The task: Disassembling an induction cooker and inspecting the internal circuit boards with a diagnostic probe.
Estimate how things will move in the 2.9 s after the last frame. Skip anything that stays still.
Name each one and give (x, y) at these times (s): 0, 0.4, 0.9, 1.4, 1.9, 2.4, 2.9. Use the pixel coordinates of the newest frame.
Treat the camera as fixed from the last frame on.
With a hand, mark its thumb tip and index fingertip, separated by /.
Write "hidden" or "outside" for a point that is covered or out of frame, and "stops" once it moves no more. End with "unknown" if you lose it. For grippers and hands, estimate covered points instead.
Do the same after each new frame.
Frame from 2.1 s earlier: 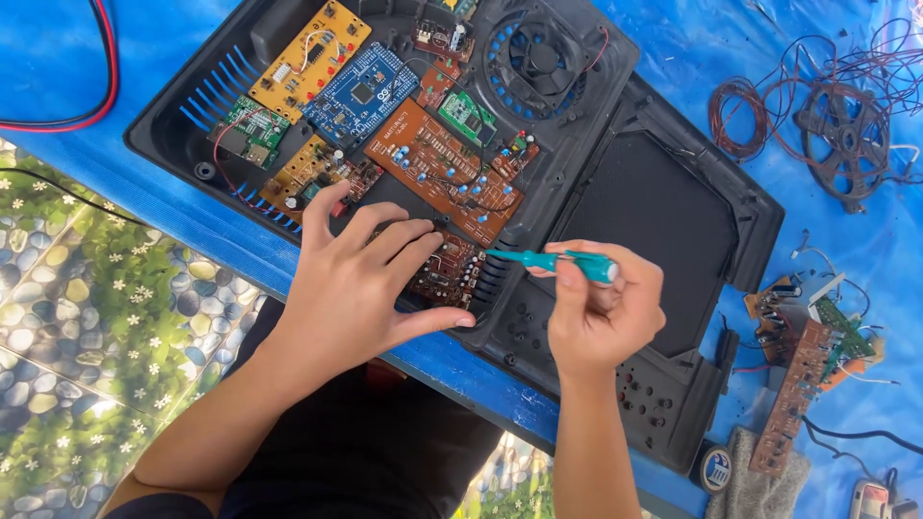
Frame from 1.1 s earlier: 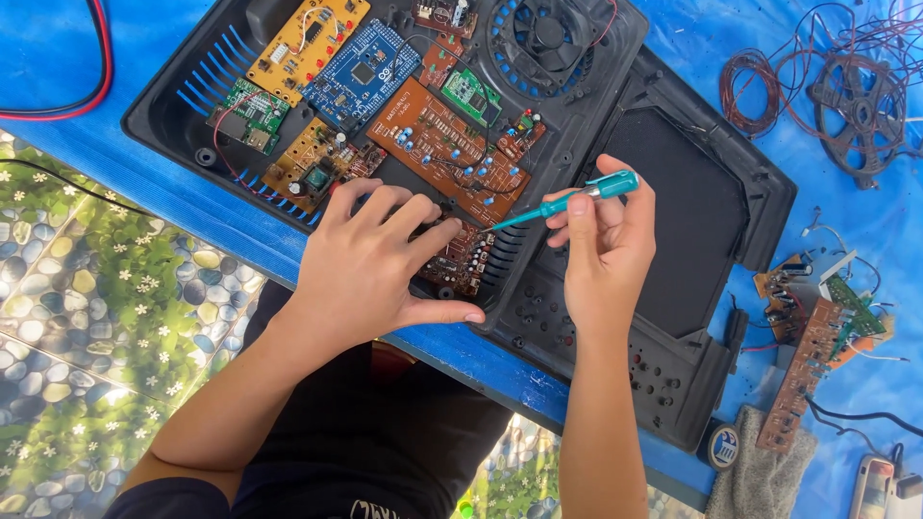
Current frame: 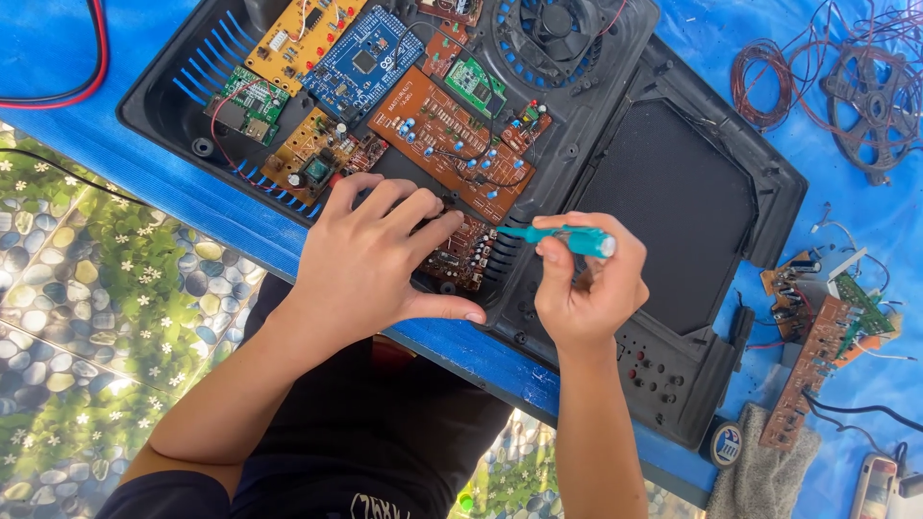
teal tester screwdriver: (560, 236) (572, 230) (568, 224) (575, 230) (569, 228) (574, 224) (561, 217)
left hand: (489, 321)/(453, 219) (489, 319)/(452, 220) (489, 321)/(453, 220) (487, 320)/(452, 220) (488, 315)/(452, 221) (486, 307)/(455, 222) (458, 293)/(444, 219)
right hand: (553, 244)/(574, 220) (577, 234)/(594, 215) (570, 224)/(588, 209) (583, 233)/(595, 216) (574, 229)/(588, 213) (579, 225)/(590, 210) (558, 221)/(568, 204)

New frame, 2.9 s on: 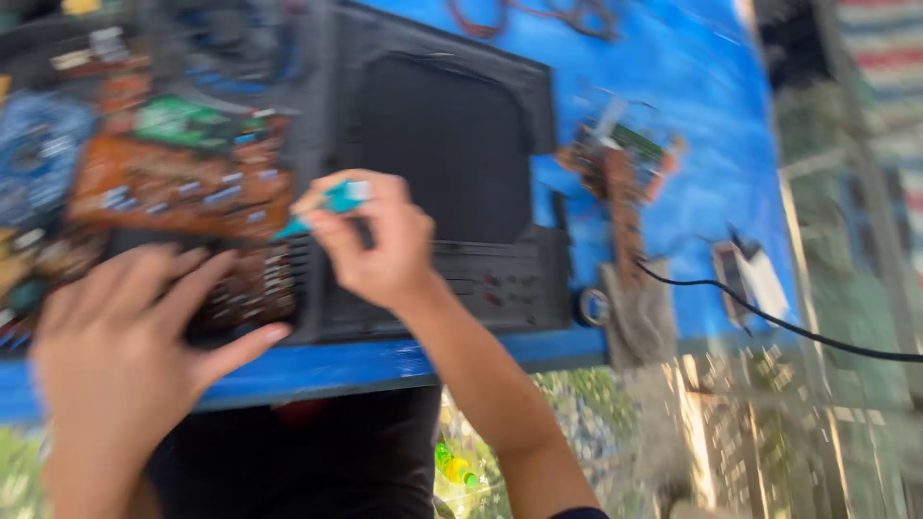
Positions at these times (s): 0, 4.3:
left hand: (280, 326)/(223, 266) outside

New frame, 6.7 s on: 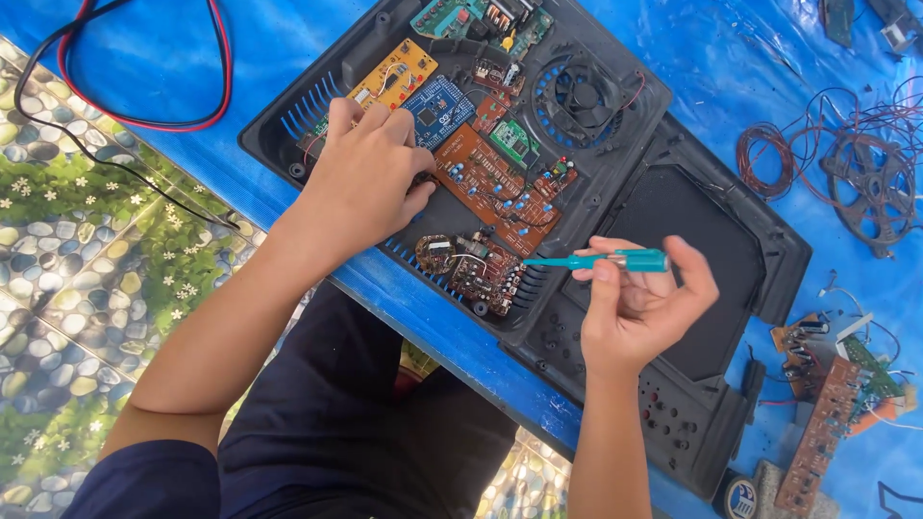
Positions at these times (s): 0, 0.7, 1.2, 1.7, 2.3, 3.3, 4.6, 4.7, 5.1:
left hand: (423, 186)/(421, 174) (437, 187)/(423, 191) (400, 216)/(399, 212) (363, 200)/(385, 198) (400, 207)/(384, 221) (403, 204)/(403, 215) (409, 212)/(416, 189) (410, 210)/(419, 188) (415, 209)/(423, 183)
right hand: (606, 263)/(663, 242) (602, 263)/(652, 251) (595, 265)/(646, 247) (590, 270)/(647, 249) (585, 274)/(640, 254) (585, 263)/(635, 243) (590, 262)/(644, 241) stops

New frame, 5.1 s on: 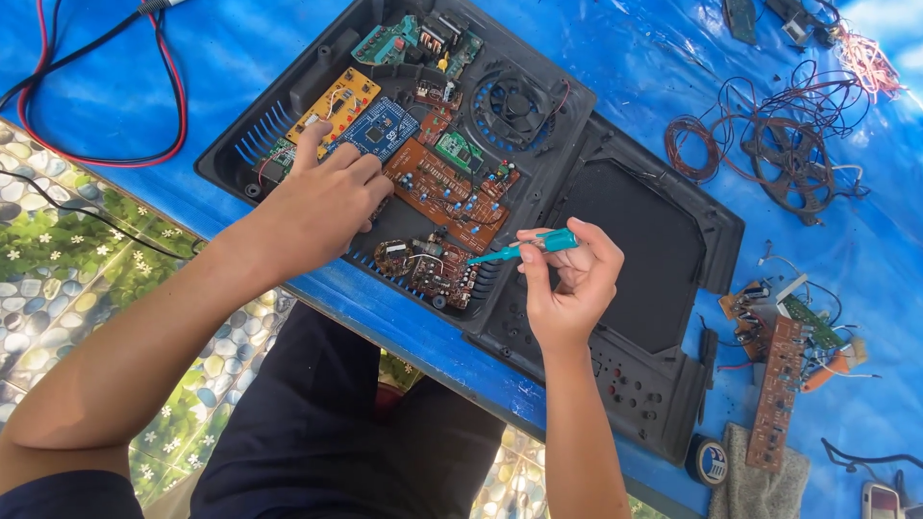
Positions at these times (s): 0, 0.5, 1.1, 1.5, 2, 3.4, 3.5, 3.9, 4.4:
left hand: (367, 220)/(372, 196) (363, 218)/(369, 197) (359, 220)/(370, 198) (383, 213)/(385, 210) (382, 229)/(382, 189) (363, 180)/(373, 192) (368, 181)/(376, 190) (355, 176)/(378, 186) (369, 190)/(354, 199)

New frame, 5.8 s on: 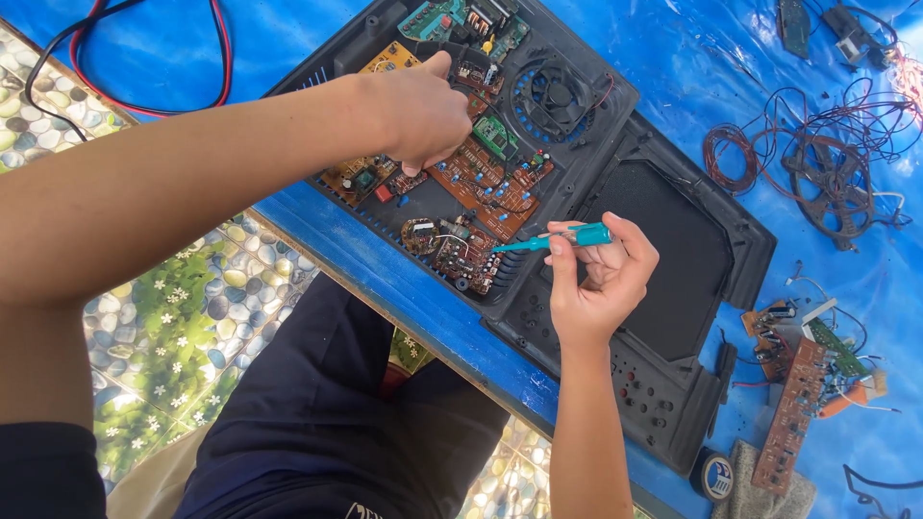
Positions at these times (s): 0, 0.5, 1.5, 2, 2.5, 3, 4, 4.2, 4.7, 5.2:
teal tester screwdriver: (552, 241) (549, 240) (401, 153) (378, 148) (371, 136) (400, 161) (397, 158) (399, 158) (410, 164) (408, 166)
left hand: (409, 171)/(410, 165) (368, 137)/(341, 165) (358, 179)/(355, 165) (357, 172)/(347, 164) (365, 176)/(350, 160) (364, 181)/(360, 169) (358, 241)/(361, 166) (350, 230)/(354, 167) stops
right hand: (559, 238)/(605, 222) (555, 237)/(602, 223) (393, 149)/(438, 122) (350, 143)/(390, 128) (348, 119)/(372, 129) (392, 144)/(405, 154) (382, 146)/(399, 155) (385, 146)/(401, 155) (404, 153)/(416, 160) (402, 156)/(413, 163)

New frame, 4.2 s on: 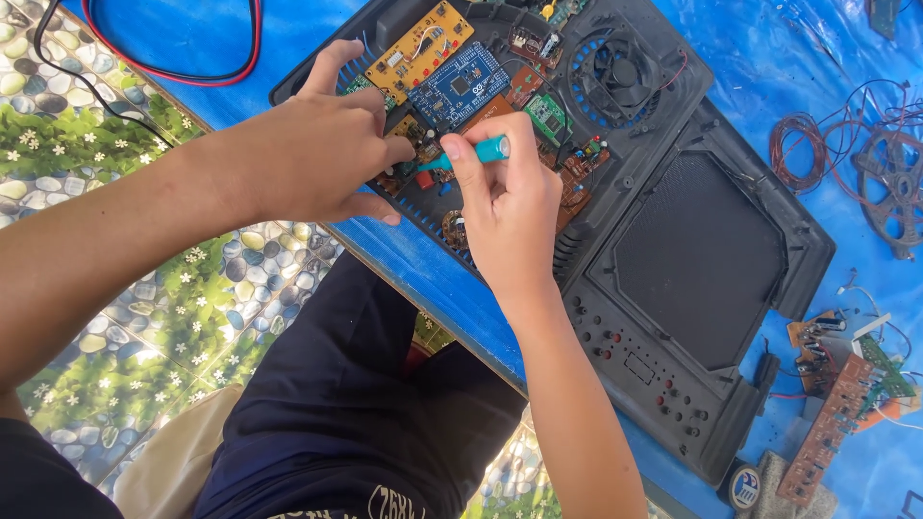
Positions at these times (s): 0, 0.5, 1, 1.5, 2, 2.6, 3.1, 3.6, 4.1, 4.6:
teal tester screwdriver: (464, 157) (474, 163) (472, 166) (458, 133) (477, 165) (482, 190) (480, 196) (477, 207) (475, 192) (476, 199)
right hand: (451, 144)/(465, 152) (470, 151)/(481, 158) (468, 155)/(477, 162) (440, 110)/(459, 127) (483, 149)/(488, 156) (423, 182)/(428, 150) (443, 197)/(414, 167) (432, 202)/(418, 176) (432, 195)/(427, 165) (432, 194)/(431, 178)

